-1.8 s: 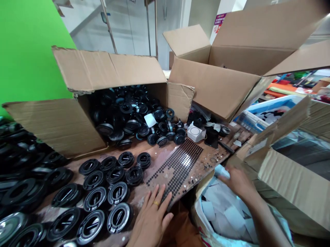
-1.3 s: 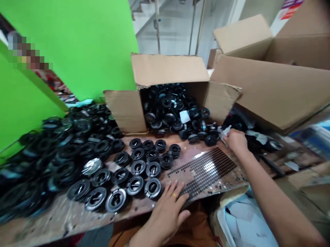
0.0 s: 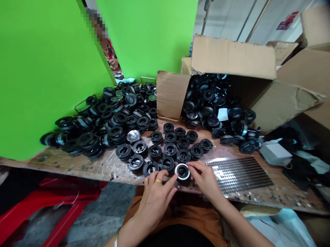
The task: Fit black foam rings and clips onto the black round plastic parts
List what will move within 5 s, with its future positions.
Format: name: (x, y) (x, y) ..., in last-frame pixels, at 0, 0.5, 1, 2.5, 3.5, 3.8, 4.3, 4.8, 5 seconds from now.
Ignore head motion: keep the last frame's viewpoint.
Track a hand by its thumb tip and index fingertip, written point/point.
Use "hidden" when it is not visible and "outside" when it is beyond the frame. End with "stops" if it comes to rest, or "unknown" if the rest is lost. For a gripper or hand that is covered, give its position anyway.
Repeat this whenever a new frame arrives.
thin white ring: hidden hidden hidden (208, 145) (198, 149) stops
thin white ring: hidden hidden hidden hidden hidden hidden hidden (258, 139) (213, 140)
left hand: (170, 187)/(178, 176) (168, 182)/(176, 174) (181, 177)/(183, 165) (186, 163)/(188, 153) (187, 155)/(188, 146) (190, 157)/(191, 150) (192, 158)/(193, 150) (199, 156)/(199, 147) (203, 154)/(202, 144)
right hand: (188, 167)/(186, 166) (191, 165)/(194, 167) (276, 148)/(275, 144) (214, 141)/(214, 143) (267, 148)/(274, 143) (292, 159)/(288, 159) (269, 150)/(270, 149) (265, 140)/(264, 137) (217, 138)/(216, 138)

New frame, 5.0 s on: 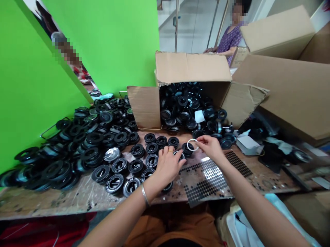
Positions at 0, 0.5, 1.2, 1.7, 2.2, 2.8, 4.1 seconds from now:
thin white ring: hidden hidden hidden hidden (247, 139) (165, 164) (166, 165)
left hand: (185, 160)/(183, 150) (187, 157)/(185, 151) (179, 156)/(178, 148) (174, 156)/(174, 149) (156, 166)/(156, 158) (156, 180)/(158, 167) (157, 168)/(158, 159)
right hand: (196, 142)/(196, 142) (191, 144)/(191, 145) (251, 145)/(248, 142) (247, 144)/(250, 141) (251, 137)/(252, 138) (167, 158)/(167, 159) (267, 153)/(265, 157)

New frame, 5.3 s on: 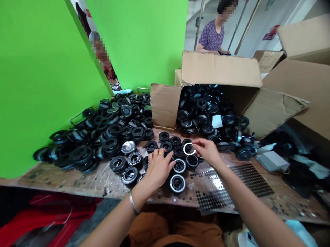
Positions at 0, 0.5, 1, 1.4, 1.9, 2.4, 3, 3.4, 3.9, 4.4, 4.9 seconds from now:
thin white ring: (189, 149) (179, 153) (179, 152) stops
thin white ring: hidden hidden hidden hidden hidden hidden (277, 156) (249, 152) (217, 146) (190, 142) (189, 143)
left hand: (174, 162)/(174, 152) (175, 161)/(175, 152) (176, 160)/(174, 151) (177, 162)/(176, 152) (179, 160)/(181, 150) (182, 159)/(182, 152) (178, 160)/(178, 152) (177, 164)/(177, 156) (180, 162)/(180, 153) (187, 157)/(184, 147) (188, 154)/(185, 146)
right hand: (191, 144)/(191, 144) (186, 150)/(181, 150) (180, 156)/(182, 151) (180, 154)/(181, 150) (247, 156)/(246, 154) (279, 162)/(275, 160) (301, 181)/(309, 187) unknown

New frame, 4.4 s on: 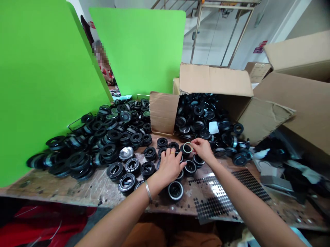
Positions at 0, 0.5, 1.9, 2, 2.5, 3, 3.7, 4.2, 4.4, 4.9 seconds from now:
thin white ring: hidden hidden hidden hidden hidden (274, 181) (227, 165) (196, 154) (184, 150) (164, 153)
stack of white paper squares: (276, 183) (276, 183) (274, 175) (272, 175) (275, 173) (273, 181) (271, 188) stops
left hand: (185, 163)/(182, 153) (186, 160)/(183, 152) (182, 168)/(184, 158) (180, 169)/(183, 159) (182, 172)/(185, 163) (182, 175)/(185, 167) (156, 173)/(158, 162) (154, 171)/(155, 161) (157, 169)/(157, 159) (160, 164)/(158, 154)
right hand: (192, 143)/(191, 145) (192, 145)/(189, 146) (280, 184)/(274, 167) (276, 181)/(269, 167) (276, 181)/(275, 171) (271, 184)/(277, 187) (264, 186)/(272, 191) unknown

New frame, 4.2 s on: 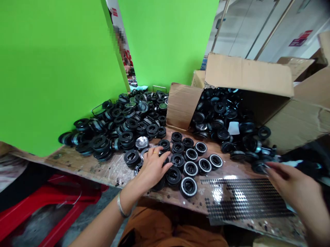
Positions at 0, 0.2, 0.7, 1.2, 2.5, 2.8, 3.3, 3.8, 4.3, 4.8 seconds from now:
thin white ring: (213, 153) (201, 147) (178, 147) stops
thin white ring: hidden hidden hidden hidden (306, 199) (278, 185) (236, 165) (200, 147) (187, 141) (187, 142)
left hand: (169, 163)/(170, 153) (172, 161)/(171, 151) (174, 157)/(173, 147) (176, 156)/(174, 149) (187, 150)/(185, 146) (183, 155)/(183, 150) (179, 151)/(177, 146) (183, 149)/(181, 143) (185, 149)/(184, 142) (187, 148)/(184, 143)

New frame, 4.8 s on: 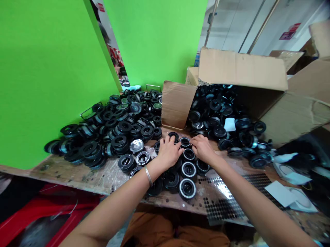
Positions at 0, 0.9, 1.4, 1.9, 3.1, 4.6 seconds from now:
thin white ring: hidden (307, 191) (281, 175) (258, 161) (212, 159) (157, 147)
white paper square: (281, 193) (297, 198) hidden hidden hidden hidden
left hand: (184, 149)/(181, 143) (182, 153)/(181, 143) (179, 154)/(178, 143) (165, 151)/(165, 142) (147, 152)/(148, 147) (153, 153)/(154, 145)
right hand: (192, 145)/(188, 145) (314, 207)/(302, 196) (289, 193)/(292, 196) (265, 166)/(266, 165) (215, 163)/(212, 161) (194, 154)/(192, 151)

